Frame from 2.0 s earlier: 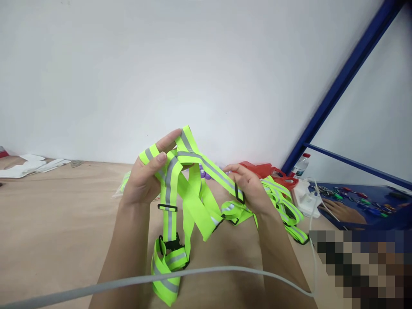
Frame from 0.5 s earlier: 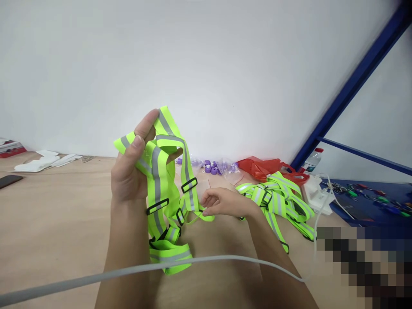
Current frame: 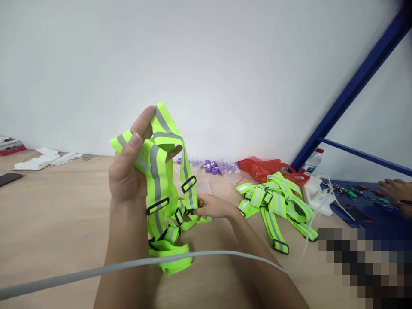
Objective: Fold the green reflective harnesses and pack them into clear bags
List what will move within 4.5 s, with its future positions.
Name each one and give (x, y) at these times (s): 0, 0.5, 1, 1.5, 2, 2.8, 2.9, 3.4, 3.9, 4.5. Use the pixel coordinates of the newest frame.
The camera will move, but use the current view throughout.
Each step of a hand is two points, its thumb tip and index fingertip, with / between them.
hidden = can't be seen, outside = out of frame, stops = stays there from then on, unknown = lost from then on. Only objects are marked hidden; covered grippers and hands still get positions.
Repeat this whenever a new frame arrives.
green reflective harness: (169, 191) (163, 188) (177, 195) (206, 208) (224, 208) (227, 216) (225, 215) (225, 224) hidden outside
left hand: (138, 130)/(154, 109) (112, 123)/(132, 103) (149, 133)/(180, 116) (200, 160)/(231, 138) (222, 192)/(227, 144) (194, 158)/(189, 175) (193, 155)/(186, 173) (182, 149)/(176, 162) unknown
right hand: (194, 214)/(186, 208) (207, 205)/(191, 194) (205, 206)/(204, 203) (252, 202)/(222, 194) (265, 184)/(254, 192) (284, 167)/(268, 171) (282, 166)/(266, 166) (285, 167)/(276, 159) (393, 196)/(351, 184) (242, 173)/(235, 173)

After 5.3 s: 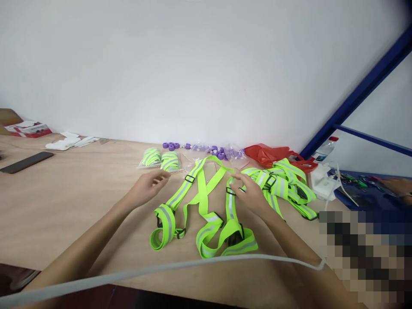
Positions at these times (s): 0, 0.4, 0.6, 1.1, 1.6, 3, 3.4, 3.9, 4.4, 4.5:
left hand: (171, 179)/(172, 178) (194, 264)/(214, 250) (203, 239)/(216, 218) (198, 234)/(211, 217) (198, 226)/(203, 209) (246, 233)/(245, 224) (250, 228)/(245, 220) (245, 221)/(247, 224) (246, 223)/(244, 222) (246, 224)/(242, 221)
right hand: (231, 184)/(230, 177) (242, 233)/(241, 232) (248, 247)/(248, 242) (256, 241)/(263, 246) (259, 254)/(248, 241) (268, 232)/(272, 239) (260, 226)/(256, 215) (250, 226)/(248, 219) (254, 223)/(248, 217) (255, 223)/(249, 218)

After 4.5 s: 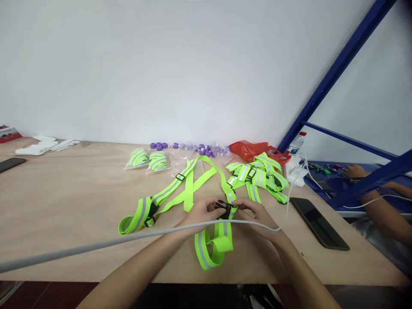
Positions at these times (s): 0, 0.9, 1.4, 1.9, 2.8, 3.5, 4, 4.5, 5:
green reflective harness: (191, 194) (190, 195) (190, 195) (190, 196) (191, 201) (191, 199) (200, 194) (197, 192) (192, 196)
left hand: (229, 211)/(226, 210) (228, 215)/(225, 212) (228, 218)/(228, 216) (228, 212)/(226, 211) (231, 220)/(228, 219) (233, 225)/(230, 223) (233, 224)/(227, 221) (204, 185)/(203, 186) (190, 176)/(192, 175)
right hand: (237, 210)/(232, 207) (230, 203)/(233, 209) (233, 212)/(233, 213) (232, 196)/(231, 198) (211, 185)/(216, 185) (209, 167)/(210, 168) (216, 157)/(216, 156) (218, 164)/(217, 167) (210, 198)/(208, 201)

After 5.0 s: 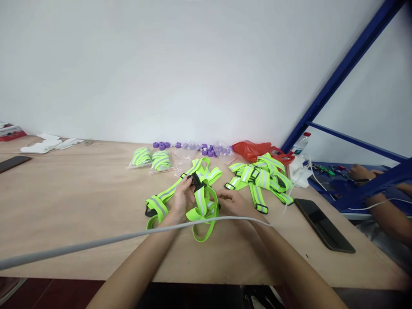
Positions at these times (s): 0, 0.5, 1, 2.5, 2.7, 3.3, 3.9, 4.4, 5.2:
green reflective harness: (196, 196) (199, 196) (196, 197) (199, 202) (200, 201) (199, 202) (197, 204) stops
left hand: (195, 177)/(196, 175) (202, 181)/(201, 184) (197, 198)/(197, 201) (202, 230)/(206, 232) (198, 222)/(196, 233) (206, 210)/(202, 207) (209, 214)/(204, 212) (209, 212)/(209, 222) (211, 239)/(204, 247)
right hand: (214, 199)/(212, 202) (208, 209)/(205, 200) (213, 191)/(204, 201) unknown

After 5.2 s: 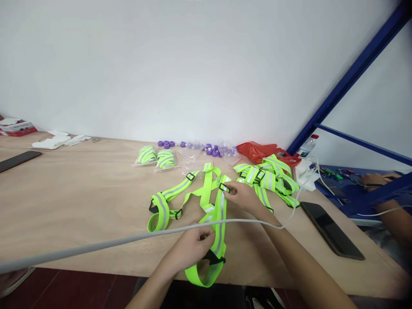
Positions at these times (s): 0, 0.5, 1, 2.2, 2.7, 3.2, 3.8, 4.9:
green reflective harness: (205, 204) (202, 206) (202, 205) (205, 205) (210, 196) (205, 193) (207, 195) (207, 200)
left hand: (216, 238)/(209, 246) (212, 232)/(215, 224) (211, 224)/(199, 234) (221, 178)/(215, 188) (199, 181)/(196, 169) (187, 182)/(185, 177) unknown
right hand: (226, 192)/(222, 188) (226, 190)/(221, 183) (222, 190)/(218, 186) (227, 173)/(226, 169) (230, 167)/(228, 158) (216, 165)/(213, 158) (214, 218)/(208, 200) (174, 231)/(165, 226)

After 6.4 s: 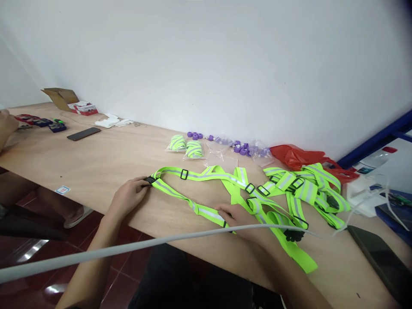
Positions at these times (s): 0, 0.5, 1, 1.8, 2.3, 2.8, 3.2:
left hand: (148, 187)/(152, 185) (196, 194)/(201, 194) (201, 216)/(193, 212) (173, 225)/(176, 223) (154, 219)/(160, 213) (154, 226)/(158, 209) (158, 227)/(159, 207)
right hand: (218, 211)/(213, 218) (216, 212)/(211, 217) (218, 212)/(216, 221) (226, 217)/(230, 227) (226, 216)/(225, 225) unknown

